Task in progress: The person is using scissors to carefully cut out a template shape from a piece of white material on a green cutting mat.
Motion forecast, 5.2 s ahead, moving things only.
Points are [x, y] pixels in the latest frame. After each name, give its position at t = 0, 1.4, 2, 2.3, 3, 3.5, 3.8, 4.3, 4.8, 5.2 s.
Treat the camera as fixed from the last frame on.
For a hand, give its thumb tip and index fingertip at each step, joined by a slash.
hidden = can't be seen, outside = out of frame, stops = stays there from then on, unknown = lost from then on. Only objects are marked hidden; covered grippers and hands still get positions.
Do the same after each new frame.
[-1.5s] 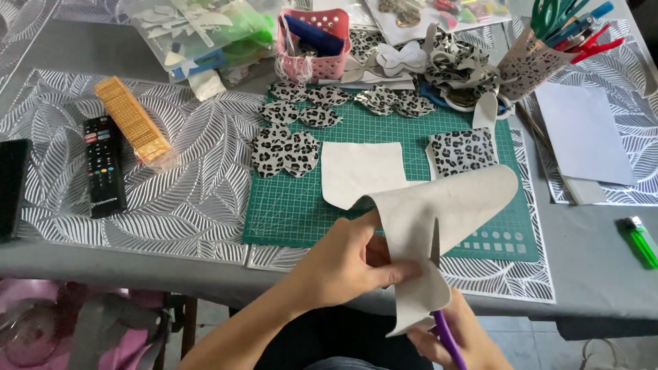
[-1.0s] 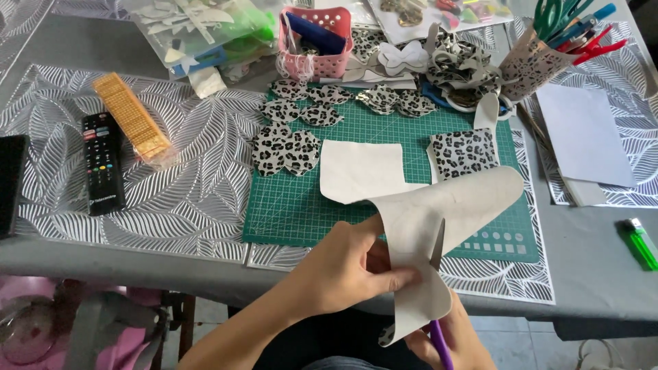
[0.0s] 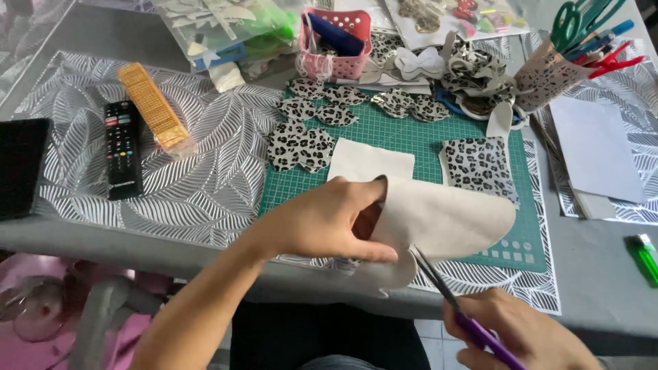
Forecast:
purple-handled scissors: [460, 313] [479, 281] [477, 282] [477, 278] [432, 285] [429, 284] [412, 287] [420, 317] [414, 303] [410, 296]
leopard-print sheet with white backing: [422, 214] [425, 223] [430, 224] [431, 222] [406, 215] [403, 220] [396, 218] [398, 227] [401, 225] [398, 221]
left hand: [393, 260]/[382, 224] [389, 266]/[419, 219] [393, 268]/[427, 222] [400, 260]/[425, 220] [411, 253]/[442, 179] [410, 248]/[407, 181] [388, 228]/[384, 231] [385, 241]/[374, 250] [388, 257]/[388, 261] [382, 256]/[393, 254]
right hand: [447, 354]/[464, 348] [475, 327]/[495, 314] [471, 332]/[499, 316] [471, 327]/[501, 314] [417, 322]/[425, 317] [414, 321]/[420, 314] [401, 321]/[396, 325] [407, 347]/[409, 352] [408, 347]/[406, 346] [401, 338]/[409, 335]

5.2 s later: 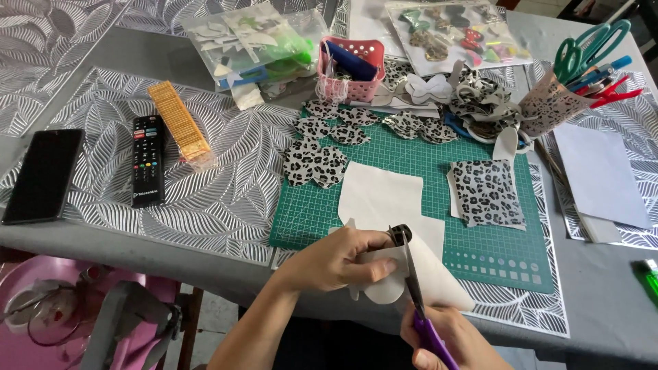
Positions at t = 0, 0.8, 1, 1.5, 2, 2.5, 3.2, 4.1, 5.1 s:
purple-handled scissors: [419, 310] [425, 311] [425, 309] [427, 311] [432, 299] [421, 295] outside hidden [385, 312]
leopard-print sheet with white backing: [409, 236] [411, 237] [411, 236] [411, 237] [400, 238] [399, 222] [441, 179] [399, 242] [384, 245]
left hand: [394, 269]/[404, 268] [404, 266]/[382, 274] [405, 265]/[383, 274] [403, 260]/[392, 273] [359, 244]/[362, 257] [410, 241]/[410, 239] [478, 123]/[492, 125] [398, 256]/[390, 261] [375, 268]/[332, 278]
right hand: [412, 351]/[418, 350] [422, 352]/[421, 346] [419, 347]/[423, 345] [418, 349]/[430, 348] [422, 334]/[420, 334] [398, 317]/[396, 316] [624, 313]/[593, 302] unknown

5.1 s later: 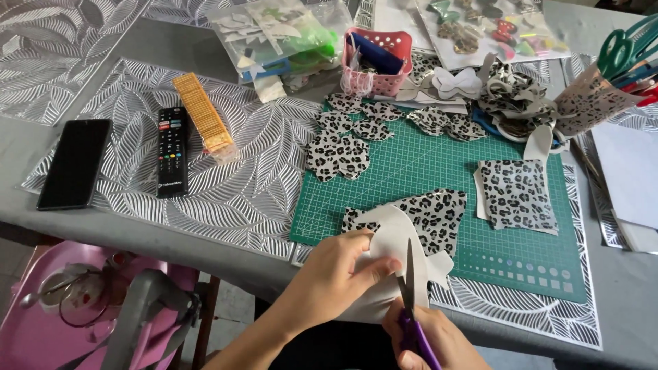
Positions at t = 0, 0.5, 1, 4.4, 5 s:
purple-handled scissors: [409, 313] [410, 300] [412, 295] [391, 331] [394, 330]
leopard-print sheet with white backing: [409, 245] [408, 235] [412, 232] [408, 242] [409, 240]
left hand: [399, 268]/[355, 276] [403, 262]/[359, 269] [404, 262]/[364, 268] [385, 292]/[383, 274] [384, 295]/[384, 277]
right hand: [403, 358]/[400, 347] [401, 340]/[400, 332] [404, 335]/[404, 327] [366, 346]/[364, 359] [366, 362]/[380, 367]

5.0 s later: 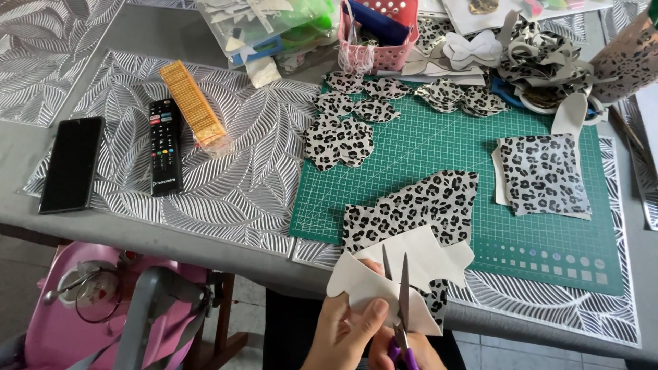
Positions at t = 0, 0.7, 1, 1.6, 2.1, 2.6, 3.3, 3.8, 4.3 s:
purple-handled scissors: [401, 331] [408, 329] [409, 329] [418, 327] [417, 326] [418, 323] [427, 317] [428, 317] [434, 316]
white bow-shaped cutout: [368, 288] [366, 284] [370, 284] [373, 284] [369, 286] [369, 283] [391, 261] [400, 261] [404, 264]
left hand: [385, 302]/[386, 278] [387, 302]/[384, 275] [388, 303]/[386, 275] [398, 307]/[401, 312] [392, 306]/[376, 249] [394, 307]/[375, 237] [404, 296]/[378, 228] [411, 298]/[383, 214] [411, 301]/[393, 211]
right hand: [370, 366]/[387, 369] [378, 357]/[397, 368] [381, 357]/[400, 366] [398, 361]/[426, 369] [395, 364]/[421, 368] [402, 363]/[424, 363] [400, 345]/[424, 357] [402, 351]/[423, 352] [414, 347]/[438, 356]

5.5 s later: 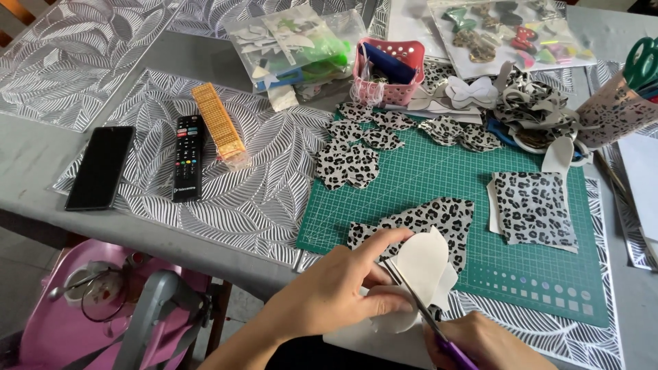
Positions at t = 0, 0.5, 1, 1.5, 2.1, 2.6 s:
purple-handled scissors: [434, 327] [437, 326] [441, 327] [435, 348] [420, 340] [420, 341]
white bow-shaped cutout: [411, 283] [413, 286] [413, 286] [412, 283] [413, 299] [414, 301]
left hand: [408, 311]/[414, 234] [410, 315]/[415, 236] [413, 315]/[416, 238] [411, 294]/[401, 259] [413, 302]/[417, 287] [413, 301]/[419, 288]
right hand: [421, 367]/outside [424, 356]/outside [429, 357]/outside [408, 362]/[428, 368] outside [383, 369]/outside

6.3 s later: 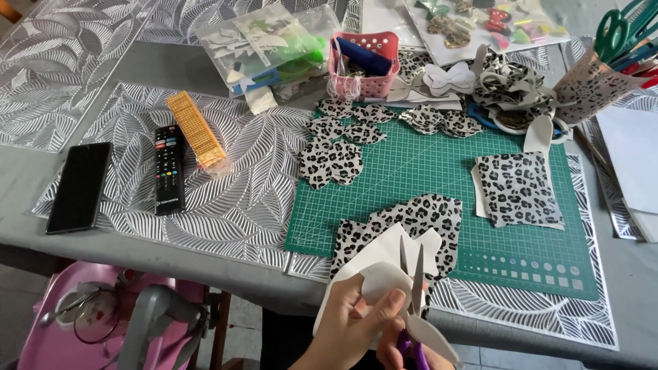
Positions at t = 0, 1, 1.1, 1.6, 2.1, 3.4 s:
white bow-shaped cutout: [401, 306] [398, 310] [395, 310] [389, 305] [390, 305] [386, 293]
left hand: [402, 293]/[413, 294] [404, 289]/[412, 295] [404, 289]/[416, 293] [402, 284]/[410, 290] [406, 289]/[411, 305] [406, 292]/[401, 304]
right hand: [407, 326]/[382, 331] [381, 350]/[401, 359] [389, 354]/[402, 361] [392, 358]/[410, 363] [396, 354]/[400, 345] [419, 360]/[432, 359]

